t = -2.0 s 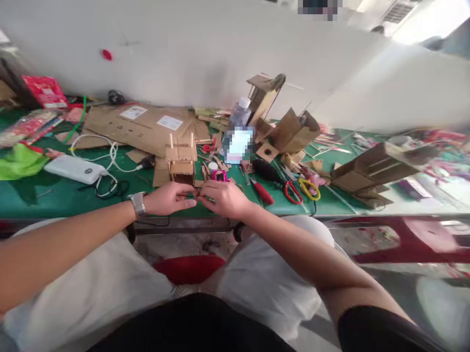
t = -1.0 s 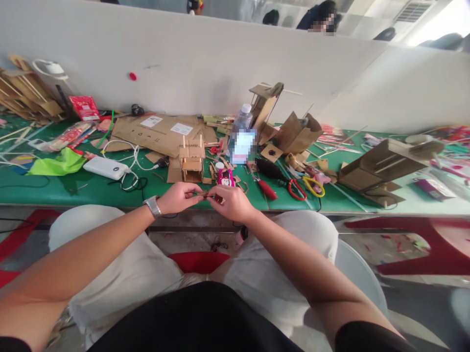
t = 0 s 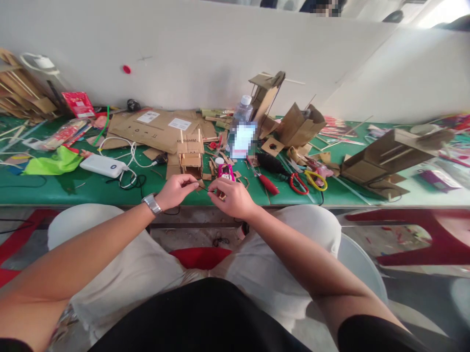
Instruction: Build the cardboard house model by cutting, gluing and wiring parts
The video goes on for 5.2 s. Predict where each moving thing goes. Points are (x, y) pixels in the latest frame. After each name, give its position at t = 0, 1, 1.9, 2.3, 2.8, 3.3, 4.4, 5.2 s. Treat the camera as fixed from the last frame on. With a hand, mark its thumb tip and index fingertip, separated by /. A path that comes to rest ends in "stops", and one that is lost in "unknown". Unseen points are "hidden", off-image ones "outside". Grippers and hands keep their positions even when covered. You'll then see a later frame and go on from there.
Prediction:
small cardboard piece: (202, 184) (191, 173) (206, 192) (206, 193) (206, 192) (203, 188) (213, 185) (213, 183)
left hand: (201, 185)/(197, 189) (191, 174)/(184, 175) (198, 193)/(202, 188) (196, 187)/(196, 189) (205, 199)/(205, 188) (203, 192)/(199, 185) (184, 169)/(180, 175) (179, 165)/(176, 170)
right hand: (211, 193)/(210, 194) (216, 195)/(216, 196) (215, 190)/(210, 192) (214, 189)/(210, 192) (213, 192)/(206, 193) (208, 197)/(201, 183) (211, 191)/(211, 178) (212, 190)/(211, 176)

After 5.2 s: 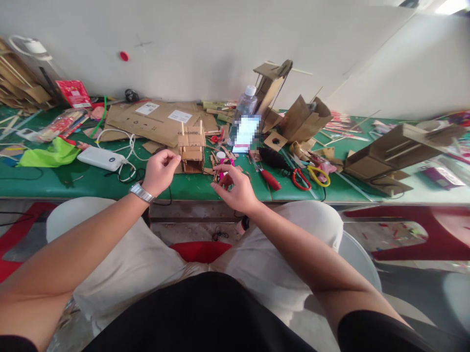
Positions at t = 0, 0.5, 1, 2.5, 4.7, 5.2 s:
small cardboard piece: (215, 177) (208, 183) (207, 186) (207, 186) (199, 182) (200, 181)
pink hot glue gun: (322, 163) (322, 163) (322, 163) (322, 163) (351, 141) (329, 129)
left hand: (180, 158)/(177, 163) (194, 171)/(195, 165) (208, 193)/(208, 174) (209, 189)/(207, 189) (203, 187)/(202, 186) (203, 187)/(201, 185)
right hand: (214, 184)/(213, 170) (210, 189)/(205, 179) (208, 192)/(200, 180) (210, 186)/(206, 187) (342, 142)/(381, 129) (313, 131)/(337, 141)

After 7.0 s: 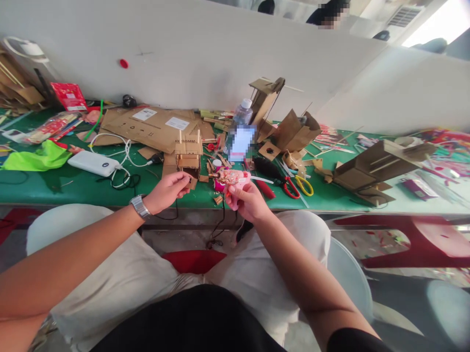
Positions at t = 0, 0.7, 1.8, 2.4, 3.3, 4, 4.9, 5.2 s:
left hand: (195, 179)/(193, 182) (194, 181)/(188, 179) (197, 184)/(193, 185) (193, 189)/(191, 180) (193, 179)/(187, 179) (197, 185)/(194, 179) (197, 192)/(197, 185) (196, 186)/(194, 182)
right hand: (228, 186)/(225, 192) (221, 187)/(226, 191) (219, 184)/(215, 189) (216, 188)/(219, 194) (216, 191)/(211, 185) (214, 192)/(209, 182) stops

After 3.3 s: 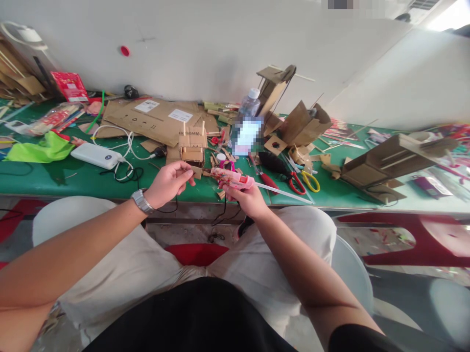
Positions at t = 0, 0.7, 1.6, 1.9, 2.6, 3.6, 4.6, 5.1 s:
pink hot glue gun: (234, 180) (233, 181) (234, 181) (234, 182) (225, 189) stops
left hand: (198, 173)/(192, 173) (201, 179)/(198, 173) (201, 186)/(201, 179) (201, 180)/(199, 176) (199, 174)/(196, 173) (201, 175)/(194, 174) (201, 176)/(194, 174) (197, 172)/(194, 174)
right hand: (221, 185)/(216, 179) (219, 186)/(213, 176) (219, 185)/(214, 174) (221, 185)/(215, 174) (217, 192)/(211, 186) (217, 192)/(217, 193) (218, 191)/(223, 192) (217, 191)/(222, 192)

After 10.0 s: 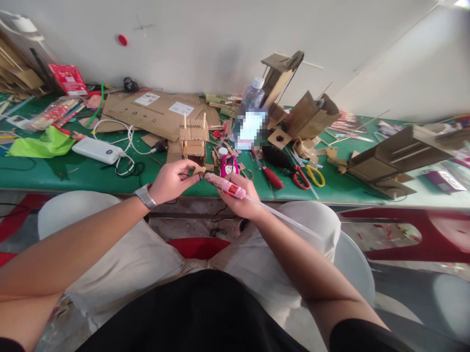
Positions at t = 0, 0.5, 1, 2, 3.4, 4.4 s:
left hand: (202, 176)/(198, 173) (202, 179)/(199, 173) (204, 180)/(196, 179) (204, 182)/(191, 185) (204, 185)/(188, 183) (203, 184)/(195, 182)

